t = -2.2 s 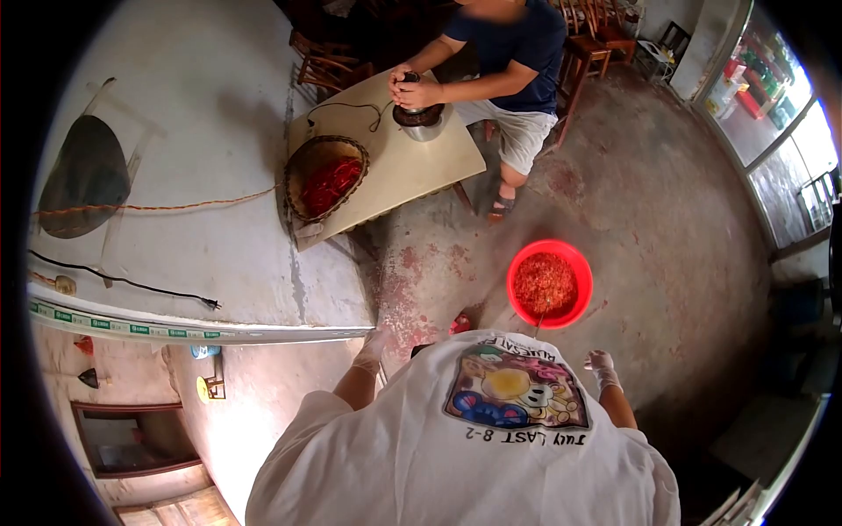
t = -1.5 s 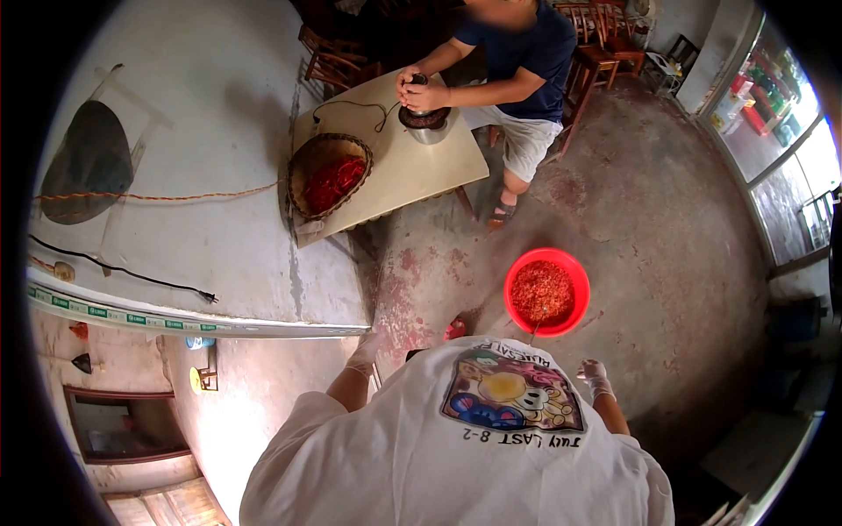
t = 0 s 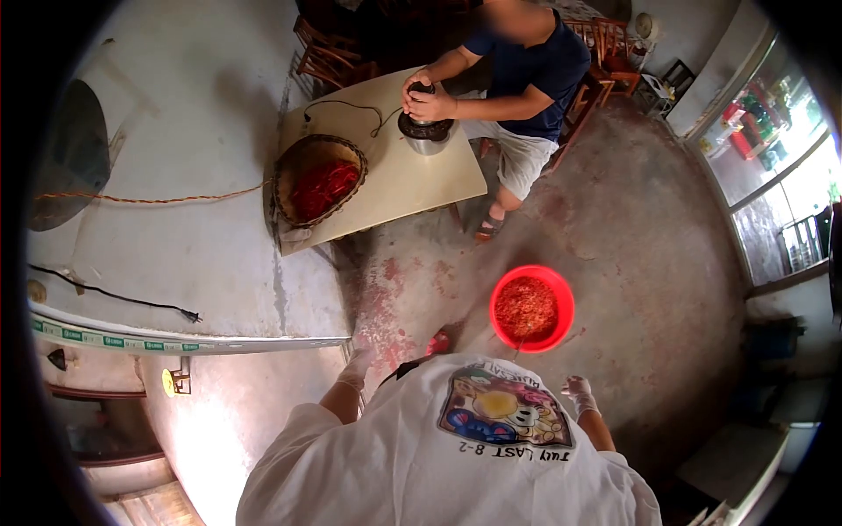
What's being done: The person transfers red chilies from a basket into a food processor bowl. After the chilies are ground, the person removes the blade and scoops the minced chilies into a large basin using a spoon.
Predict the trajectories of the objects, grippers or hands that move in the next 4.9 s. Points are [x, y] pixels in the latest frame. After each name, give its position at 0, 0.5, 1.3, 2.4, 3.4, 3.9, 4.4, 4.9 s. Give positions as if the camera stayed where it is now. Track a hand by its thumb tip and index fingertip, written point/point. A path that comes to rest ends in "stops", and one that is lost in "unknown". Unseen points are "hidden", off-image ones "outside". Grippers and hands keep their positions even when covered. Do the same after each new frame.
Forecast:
left hand: [374, 348]/[375, 353] [358, 318]/[359, 325] [350, 314]/[350, 318] [359, 328]/[359, 333] [361, 326]/[358, 324] [359, 327]/[355, 322] [362, 326]/[357, 329] [374, 322]/[373, 327]
right hand: [565, 378]/[562, 381] [542, 375]/[539, 377] [534, 370]/[532, 372] [556, 356]/[557, 354] [563, 351]/[559, 355] [561, 348]/[557, 351] [555, 355]/[554, 356] [566, 353]/[563, 356]

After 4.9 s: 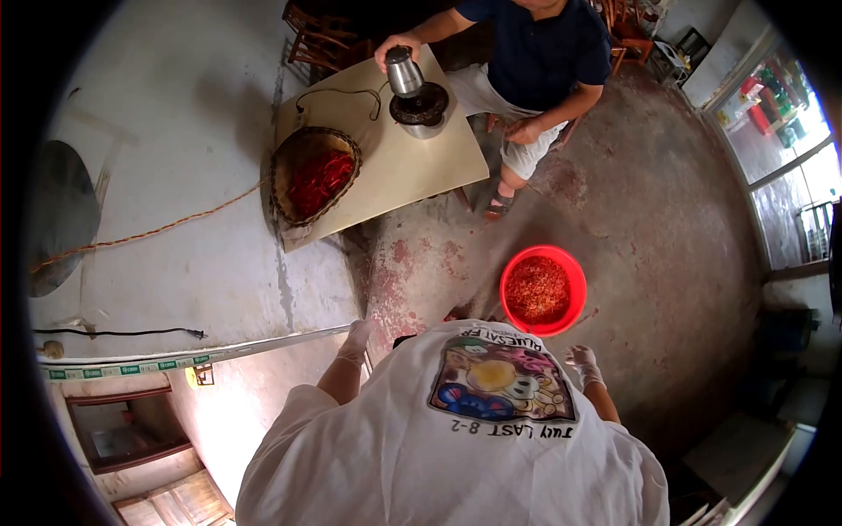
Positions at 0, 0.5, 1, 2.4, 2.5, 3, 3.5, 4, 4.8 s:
transparent brown food processor lid: [420, 104] [420, 104] [420, 104] [415, 90] [409, 86] [397, 100] [449, 127] [550, 247] [562, 279]
left hand: [374, 321]/[374, 325] [390, 286]/[391, 286] [382, 144]/[380, 143] [389, 66]/[389, 66] [380, 61]/[383, 61] [363, 74]/[368, 72] [416, 97]/[423, 96] [544, 199]/[547, 201] [449, 264]/[461, 262]
right hand: [572, 347]/[568, 350] [574, 350]/[571, 353] [521, 231]/[518, 236] [437, 109]/[437, 112] [436, 106]/[437, 107] [437, 113]/[441, 104] [484, 144]/[491, 134] [548, 282]/[551, 280] [550, 292]/[549, 291]

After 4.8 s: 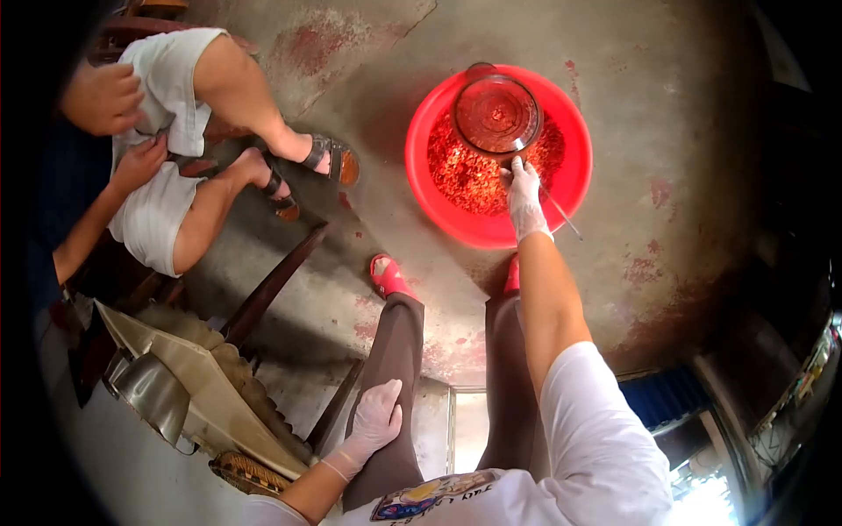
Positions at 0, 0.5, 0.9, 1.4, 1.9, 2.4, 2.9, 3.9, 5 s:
transparent brown food processor lid: [497, 116] [497, 116] [493, 117] [499, 108] [529, 215] [403, 438] [260, 502] [250, 428] [252, 426]
left hand: [398, 409]/[399, 384] [399, 410]/[400, 387] [400, 410]/[402, 388] [407, 409]/[409, 386] [424, 412]/[421, 386] [381, 496]/[399, 488] outside [264, 464]/[271, 458] [304, 477]/[305, 466]
right hand: [516, 158]/[513, 157] [514, 156]/[511, 157] [511, 155]/[508, 156] [521, 154]/[517, 154] [603, 275]/[610, 267] [534, 503]/[514, 521] outside [141, 434]/[137, 426] [135, 436]/[131, 426]

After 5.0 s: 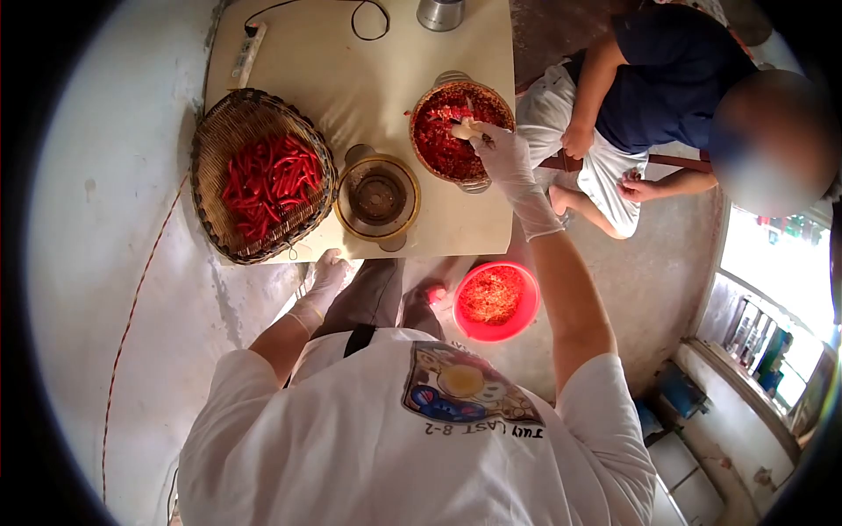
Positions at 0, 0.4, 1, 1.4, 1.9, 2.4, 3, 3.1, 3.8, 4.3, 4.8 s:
chopper blade with cream plastic shaft: [464, 129] [467, 127] [473, 135] [464, 129] [466, 108] [477, 123] [477, 132] [478, 127] [484, 125] [456, 126] [471, 133]
right hand: [475, 137]/[477, 127] [489, 139]/[490, 127] [497, 151]/[495, 138] [488, 146]/[486, 135] [487, 132]/[488, 120] [497, 146]/[499, 136] [498, 152]/[500, 143] [497, 150]/[499, 140] [505, 152]/[509, 142] [472, 145]/[477, 136] [495, 154]/[496, 144]

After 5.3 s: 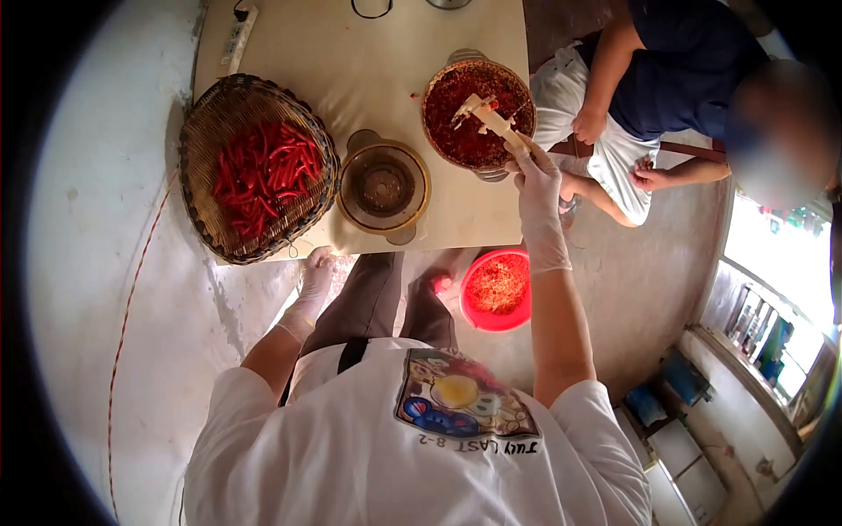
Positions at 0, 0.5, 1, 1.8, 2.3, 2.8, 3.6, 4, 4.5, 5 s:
steel food processor bowl: [478, 114] [478, 114] [478, 114] [478, 114] [478, 114] [478, 114] [511, 155] [576, 276] [550, 330] [545, 317]
chopper blade with cream plastic shaft: [491, 120] [498, 132] [436, 159] [386, 185] [387, 192] [394, 192] stops
left hand: [330, 258]/[334, 249] [330, 264]/[333, 254] [333, 263]/[336, 254] [324, 272]/[327, 263] [337, 255]/[343, 245] [429, 62]/[426, 60] [534, 107]/[525, 110] [587, 267]/[583, 266] [556, 329]/[555, 329] [549, 316]/[549, 318]
right hand: [521, 148]/[519, 138] [533, 153]/[527, 144] [468, 190]/[467, 167] [414, 207]/[413, 189] [420, 213]/[420, 195] [470, 230]/[468, 220] [497, 287]/[493, 280] [494, 362]/[490, 356] [469, 388]/[469, 382] [423, 408]/[421, 405]

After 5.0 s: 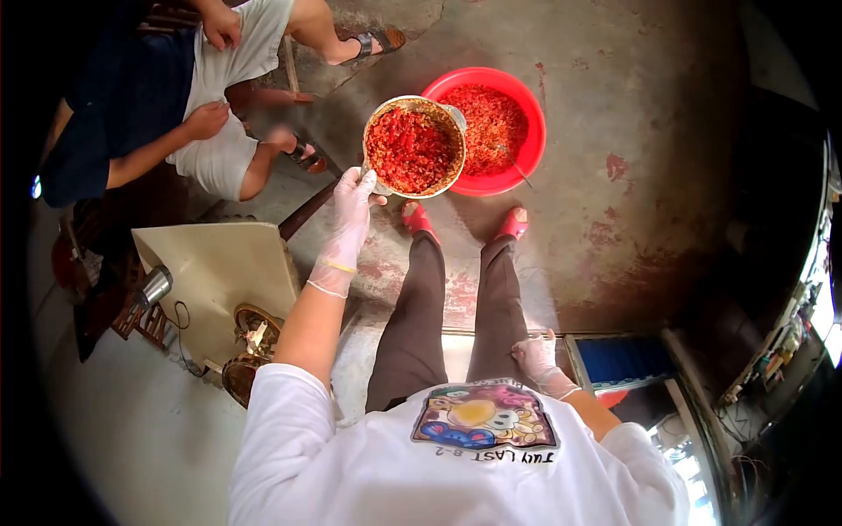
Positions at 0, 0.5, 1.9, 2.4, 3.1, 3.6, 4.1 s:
long metal spoon: [518, 168] [518, 168] [501, 174] [443, 143] [437, 145] [447, 150] [451, 158]
left hand: [372, 171]/[375, 173] [375, 168]/[378, 170] [393, 153]/[397, 154] [391, 148]/[394, 149] [396, 147]/[398, 148] stops
right hand: [520, 354]/[516, 353] [493, 356]/[496, 356] [513, 183]/[513, 179] [471, 163]/[469, 155] [457, 156]/[450, 148] [467, 159]/[460, 152] [470, 164]/[461, 157]

